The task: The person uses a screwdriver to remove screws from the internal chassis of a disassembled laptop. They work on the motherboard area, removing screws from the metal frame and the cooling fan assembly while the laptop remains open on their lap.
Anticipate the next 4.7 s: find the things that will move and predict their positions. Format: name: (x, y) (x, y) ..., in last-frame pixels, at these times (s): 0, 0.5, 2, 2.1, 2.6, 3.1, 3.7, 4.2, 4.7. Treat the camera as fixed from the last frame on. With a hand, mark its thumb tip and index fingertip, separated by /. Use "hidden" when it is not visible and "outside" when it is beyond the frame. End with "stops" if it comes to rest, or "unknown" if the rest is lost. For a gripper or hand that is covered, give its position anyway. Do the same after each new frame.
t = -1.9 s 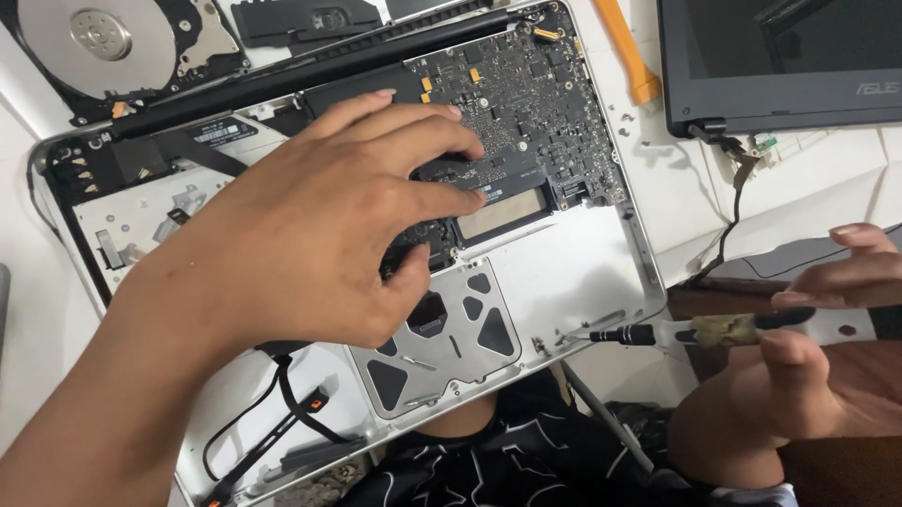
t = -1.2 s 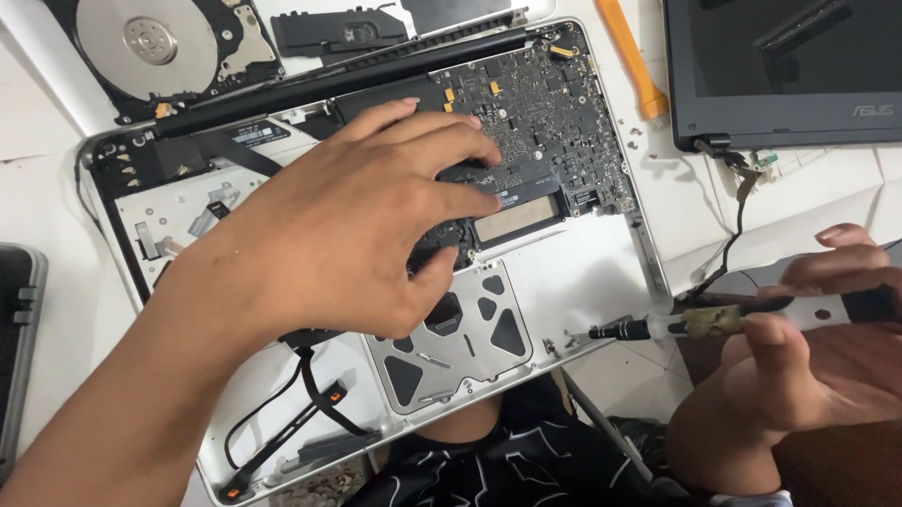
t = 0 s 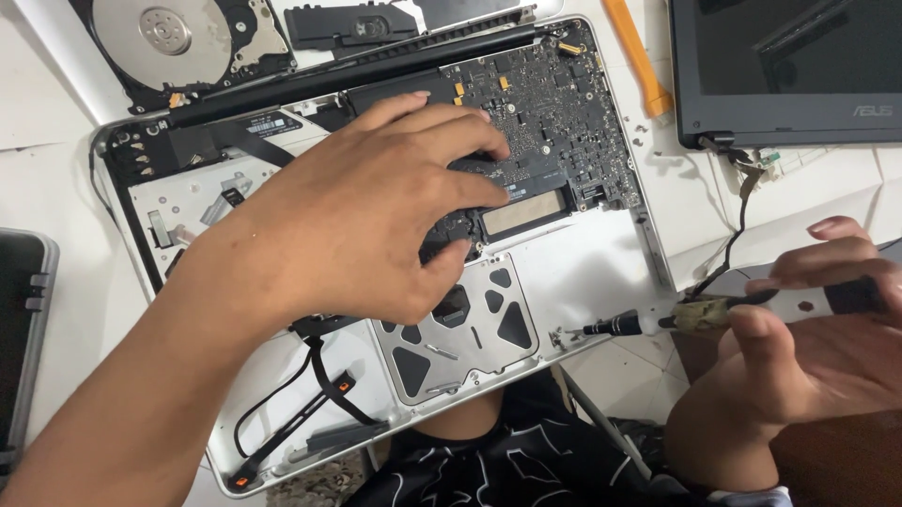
precision screwdriver with taped black-and-white handle: (712, 314) (724, 314) (740, 290) (732, 287) (711, 296) (717, 298) (723, 316) stops
tiny metal screw: hidden hidden (573, 301) (556, 294) (528, 291) (556, 293) (541, 289) stops
left hand: (460, 252)/(501, 205) (459, 251)/(502, 203) (487, 263)/(513, 219) (509, 283)/(520, 241) (520, 308)/(502, 304) (520, 316)/(513, 290) (547, 320)/(510, 305) (537, 309)/(512, 304) (541, 312)/(513, 304)
right hand: (753, 298)/(877, 283) (779, 289)/(864, 272) (803, 267)/(826, 299) (793, 267)/(846, 297) (771, 295)/(809, 305) (775, 291)/(846, 286) (794, 323)/(818, 332) (804, 333)/(807, 336) (811, 327)/(829, 338)

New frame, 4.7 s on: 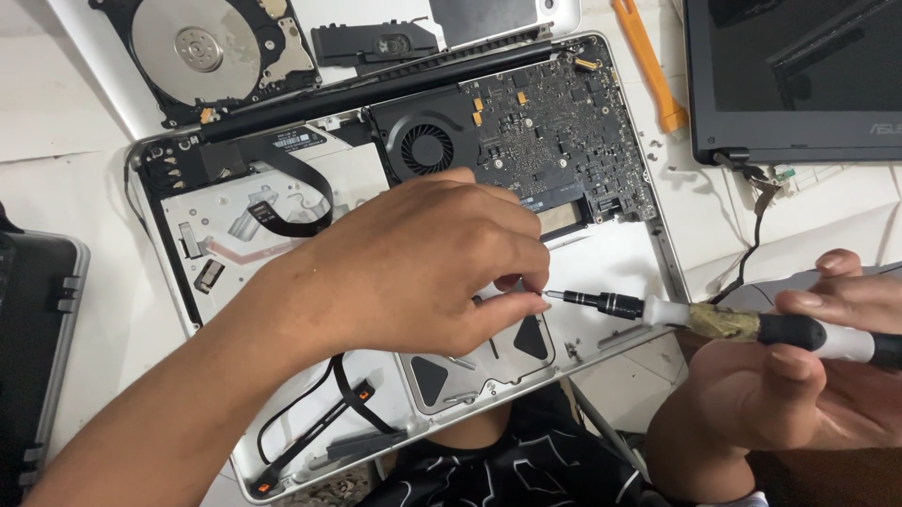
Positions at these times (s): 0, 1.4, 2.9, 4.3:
precision screwdriver with taped black-and-white handle: (729, 323) (795, 332) (780, 314) (808, 288)
tiny metal screw: (544, 292) (577, 290) (578, 276) (578, 268)
left hand: (541, 316)/(514, 308) (576, 310)/(554, 304) (580, 287)/(553, 288) (595, 288)/(550, 297)
right hand: (812, 334)/(831, 344) (888, 359)/(843, 350) (885, 338)/(853, 337) (850, 318)/(793, 297)

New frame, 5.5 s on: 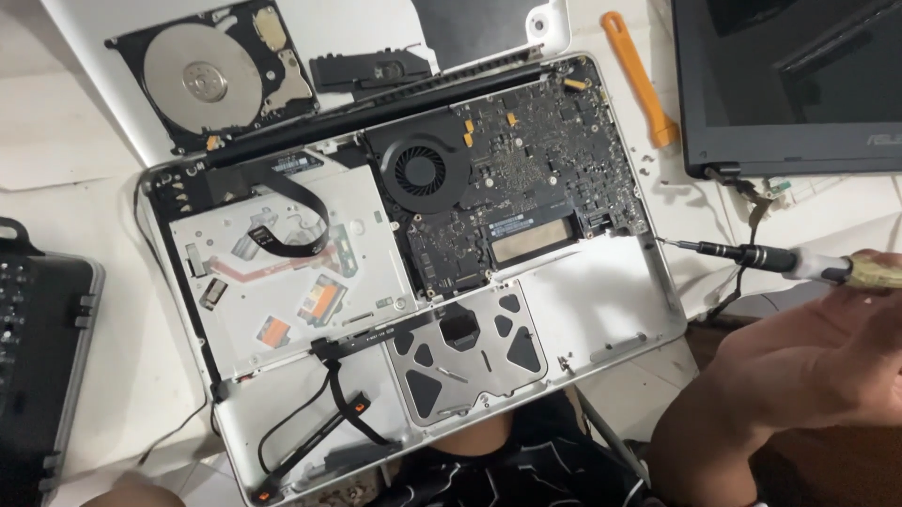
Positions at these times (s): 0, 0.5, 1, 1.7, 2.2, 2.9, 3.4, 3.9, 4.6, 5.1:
precision screwdriver with taped black-and-white handle: (871, 273) (858, 272) (825, 278) (629, 259) (625, 246) (628, 230) (645, 227) (656, 217) (681, 220) (656, 234)
tiny metal screw: (660, 241) (660, 243) (630, 272) (478, 289) (483, 282) hidden hidden hidden (488, 270) hidden
left hand: (543, 252)/(567, 197) (529, 315)/(535, 269) (512, 401)/(497, 354) (434, 289)/(473, 286) (411, 277)/(447, 292) (425, 274)/(456, 292) (439, 293)/(464, 286) (458, 295)/(462, 283) (453, 285)/(460, 284) (462, 265)/(449, 273)
right hand: outside/(889, 284) (891, 297)/(896, 268) (869, 298)/(856, 266) (637, 259)/(642, 228) (643, 234)/(651, 217) (659, 222)/(662, 211) (668, 222)/(705, 174) (702, 209)/(753, 151) (728, 217)/(770, 210) (699, 250)/(702, 216)

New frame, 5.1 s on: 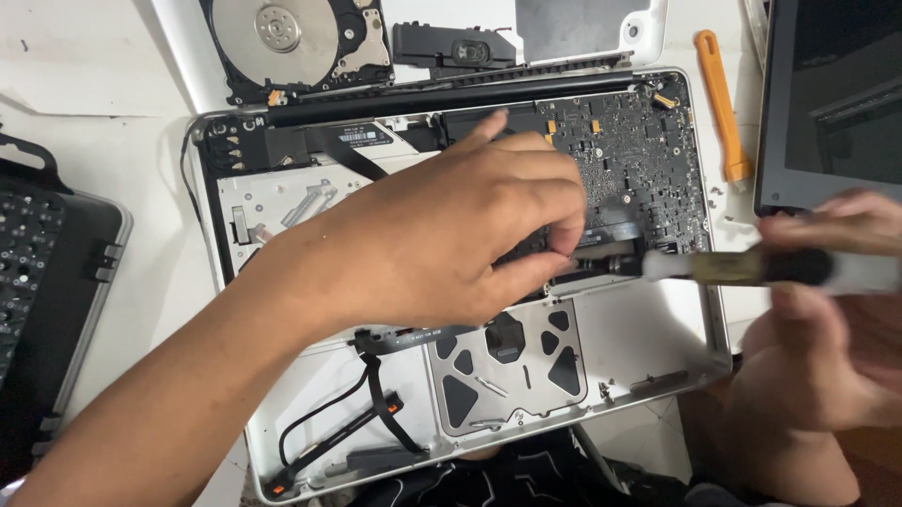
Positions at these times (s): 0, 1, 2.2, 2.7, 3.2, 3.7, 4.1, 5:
precision screwdriver with taped black-and-white handle: (744, 266) (898, 352) outside (869, 374) (801, 382) (751, 389) (765, 381) (771, 397)
tiny metal screw: hidden hidden hidden (647, 301) (616, 339) (602, 348) (591, 355) hidden
left hand: (559, 268)/(544, 275) (614, 190)/(555, 244) (630, 194)/(575, 243) (585, 272)/(570, 258) (566, 315)/(542, 321) (553, 339)/(538, 326) (598, 351)/(573, 321) (619, 354)/(586, 342)
right hand: (797, 290)/(795, 256) outside/(901, 323) outside outside/(884, 350) (866, 411)/(834, 372) (797, 412)/(783, 382) (822, 408)/(798, 380) (842, 425)/(811, 389)

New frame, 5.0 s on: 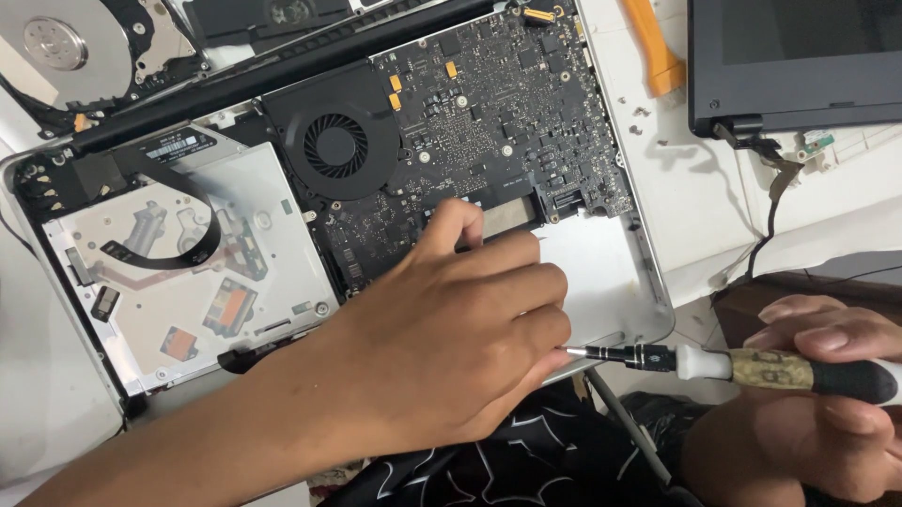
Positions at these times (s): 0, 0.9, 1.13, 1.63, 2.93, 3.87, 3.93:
precision screwdriver with taped black-and-white handle: (775, 370) (846, 433) (852, 440) (817, 423) (770, 390) (789, 393) (789, 393)
left hand: (563, 362)/(526, 351) (580, 396)/(554, 381) (580, 394)/(547, 379) (496, 361)/(495, 336) (511, 343)/(492, 363) (523, 340)/(504, 360) (527, 343)/(498, 362)
right hand: (858, 402)/(826, 356) (870, 373)/(873, 378) (865, 367)/(868, 395) (886, 455)/(847, 392) (815, 418)/(828, 404) (872, 438)/(832, 399) (878, 460)/(837, 404)

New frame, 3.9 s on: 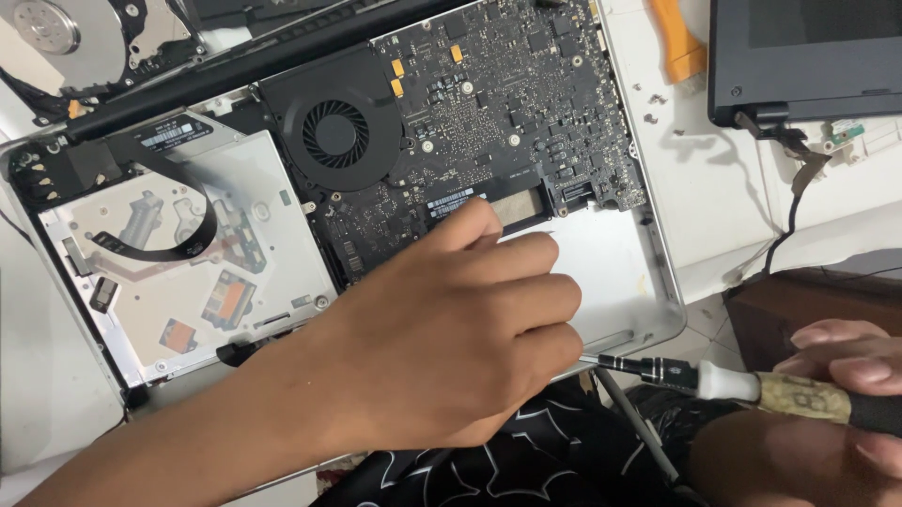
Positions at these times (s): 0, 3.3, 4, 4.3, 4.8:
precision screwdriver with taped black-and-white handle: (805, 396) (512, 206) (497, 203) (456, 217) (465, 229)
left hand: (532, 340)/(502, 360) (125, 493)/(151, 431) (383, 279)/(407, 231) (383, 270)/(400, 239) (388, 265)/(392, 258)
right hand: (898, 469)/(855, 409) (605, 239)/(515, 145) (570, 199)/(534, 130) (467, 265)/(487, 103) (522, 282)/(496, 141)

